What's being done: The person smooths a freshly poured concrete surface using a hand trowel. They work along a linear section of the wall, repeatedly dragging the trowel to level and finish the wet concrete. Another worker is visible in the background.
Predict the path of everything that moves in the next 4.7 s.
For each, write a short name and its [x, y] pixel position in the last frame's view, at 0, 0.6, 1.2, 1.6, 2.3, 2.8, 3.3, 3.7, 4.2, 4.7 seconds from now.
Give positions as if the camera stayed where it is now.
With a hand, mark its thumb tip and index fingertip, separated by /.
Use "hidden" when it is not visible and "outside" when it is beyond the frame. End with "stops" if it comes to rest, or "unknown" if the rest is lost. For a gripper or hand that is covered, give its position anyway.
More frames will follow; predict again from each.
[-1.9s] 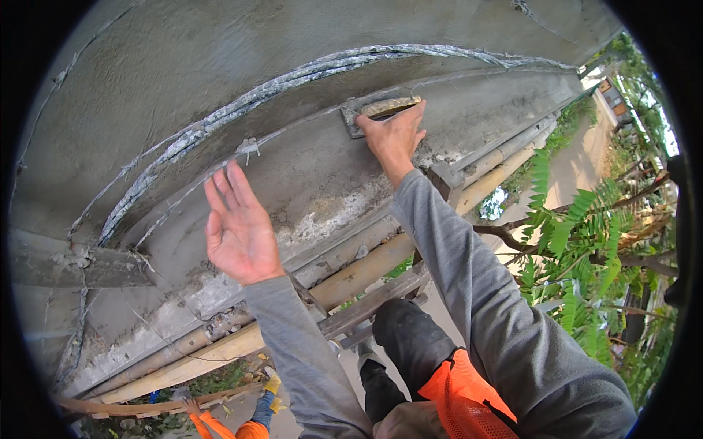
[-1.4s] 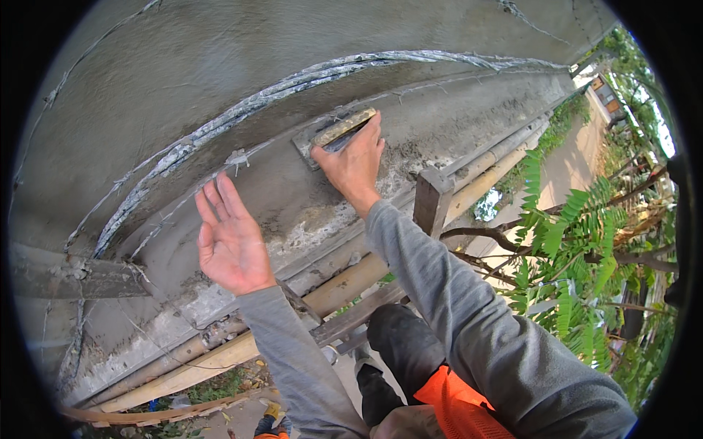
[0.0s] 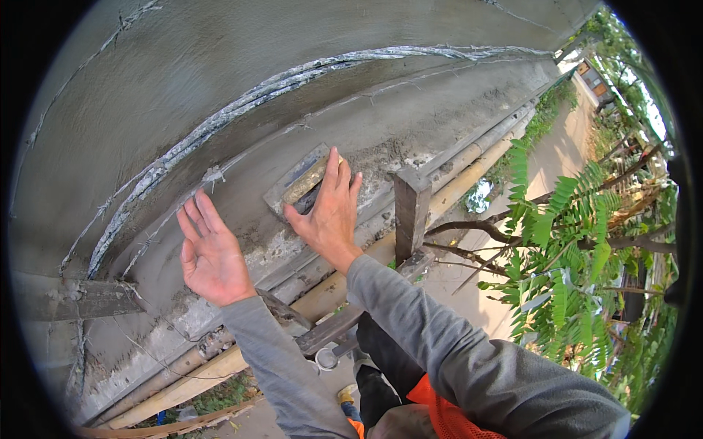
hand trowel with wooden handle: [302, 183] [296, 180] [344, 150] [338, 152] [371, 136] [359, 139] [384, 133] [345, 152] [366, 143] [411, 122]
right hand: [295, 203]/[344, 150] [288, 207]/[331, 148] [328, 163]/[385, 126] [316, 169]/[376, 131] [391, 131]/[380, 119] [385, 136]/[374, 123] [405, 130]/[391, 118] [372, 141]/[357, 132] [391, 135]/[374, 128] [430, 117]/[416, 107]

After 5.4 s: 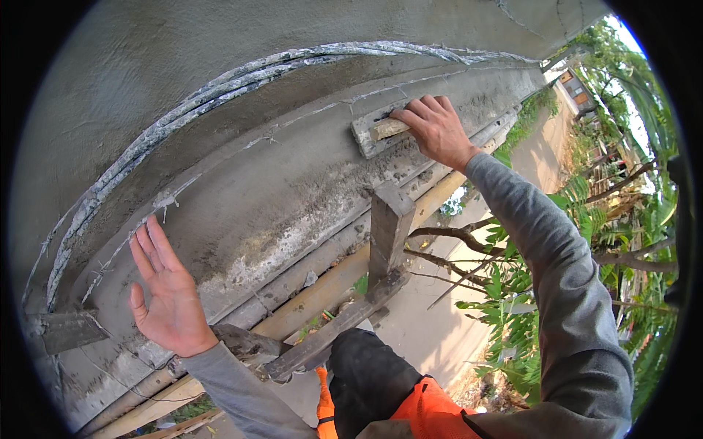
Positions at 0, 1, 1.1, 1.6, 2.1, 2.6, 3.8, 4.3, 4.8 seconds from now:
hand trowel with wooden handle: [384, 130] [395, 130] [423, 122] [434, 108] [395, 109] [418, 105] [489, 148] [479, 124] [459, 126]
right hand: [410, 126]/[392, 114] [423, 125]/[408, 116] [444, 121]/[433, 111] [446, 119]/[449, 106] [404, 117]/[409, 112] [427, 115]/[432, 105] [491, 147]/[491, 154] [488, 137]/[491, 125] [473, 127]/[466, 113]

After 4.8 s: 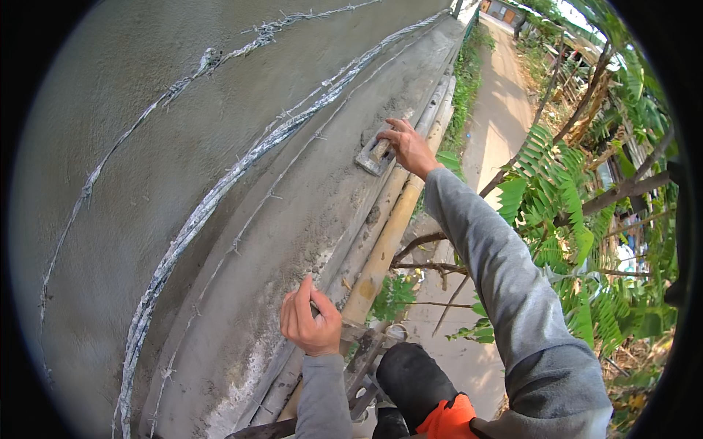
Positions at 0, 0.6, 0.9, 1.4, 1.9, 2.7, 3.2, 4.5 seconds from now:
hand trowel with wooden handle: [378, 151] [379, 160] [364, 181] [377, 148] [384, 140] [395, 133] [403, 119] [391, 113]
left hand: [306, 288]/[306, 277] [308, 289]/[309, 277] [310, 288]/[312, 276] [315, 292]/[320, 281] [318, 298]/[325, 287] [316, 303]/[328, 292] [317, 305]/[329, 296] [313, 313]/[326, 301]
right hand: [393, 144]/[377, 134] [368, 176]/[400, 134] [358, 205]/[379, 150] [363, 167]/[392, 127] [373, 155]/[397, 118] [381, 144]/[419, 120] [391, 127]/[424, 105] [380, 125]/[407, 98]

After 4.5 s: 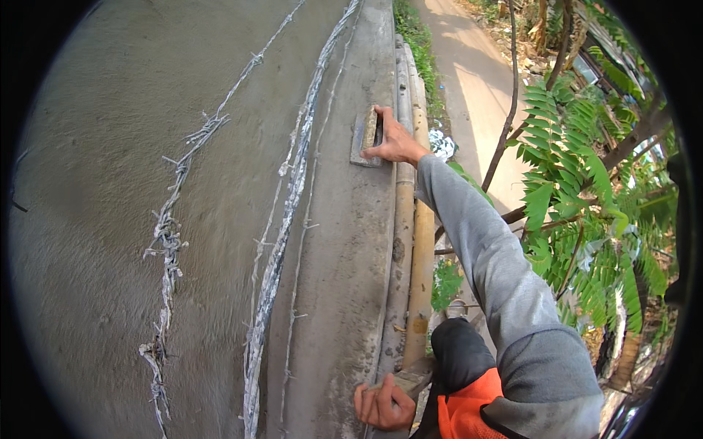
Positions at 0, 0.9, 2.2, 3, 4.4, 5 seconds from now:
hand trowel with wooden handle: [368, 135] [373, 124] [360, 135] [350, 137] [341, 238] [339, 228]
right hand: [363, 155]/[377, 109] [369, 144]/[380, 100] [355, 153]/[356, 104] [348, 154]/[349, 115] [339, 261]/[342, 212] [338, 249]/[337, 201]

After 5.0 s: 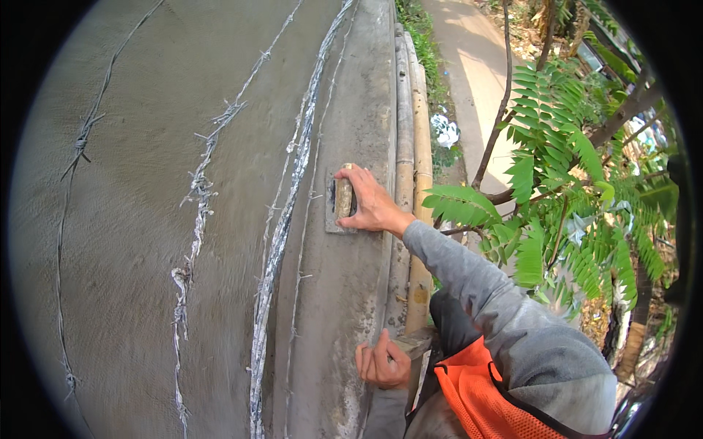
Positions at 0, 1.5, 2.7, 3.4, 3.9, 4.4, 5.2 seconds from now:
hand trowel with wooden handle: [342, 201] [340, 203] [347, 144] [326, 258] [322, 271] [324, 286] [322, 286]
right hand: [341, 220]/[339, 177] [339, 225]/[342, 180] [343, 162]/[348, 120] [324, 277]/[329, 233] [322, 291]/[322, 246] [326, 302]/[324, 256] [325, 288]/[337, 229]

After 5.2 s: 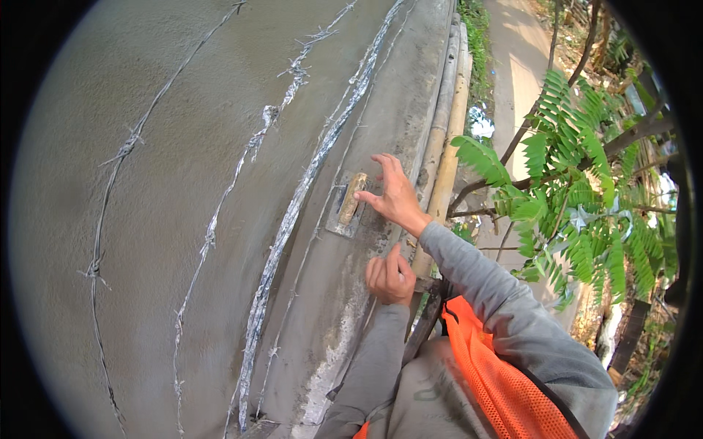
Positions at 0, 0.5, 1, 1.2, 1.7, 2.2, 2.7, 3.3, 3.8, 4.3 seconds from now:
hand trowel with wooden handle: [348, 203] [343, 217] [312, 297] [330, 242] [301, 331] [295, 347] [294, 370] [296, 370] [294, 374] [293, 384]
left hand: [394, 253]/[396, 244] [364, 349]/[356, 337] [339, 370]/[335, 367] [336, 369]/[334, 365] [335, 375]/[330, 369] [336, 374]/[331, 370] [338, 374]/[331, 371] [340, 373]/[332, 370] [338, 376]/[333, 374] [343, 375]/[340, 374]
right hand: [351, 205]/[373, 157] [341, 233]/[358, 183] [313, 312]/[319, 264] [320, 259]/[349, 206] [304, 344]/[308, 298] [303, 347]/[299, 318] [308, 352]/[293, 356] [311, 352]/[296, 357] [310, 358]/[294, 362] [305, 368]/[287, 375]

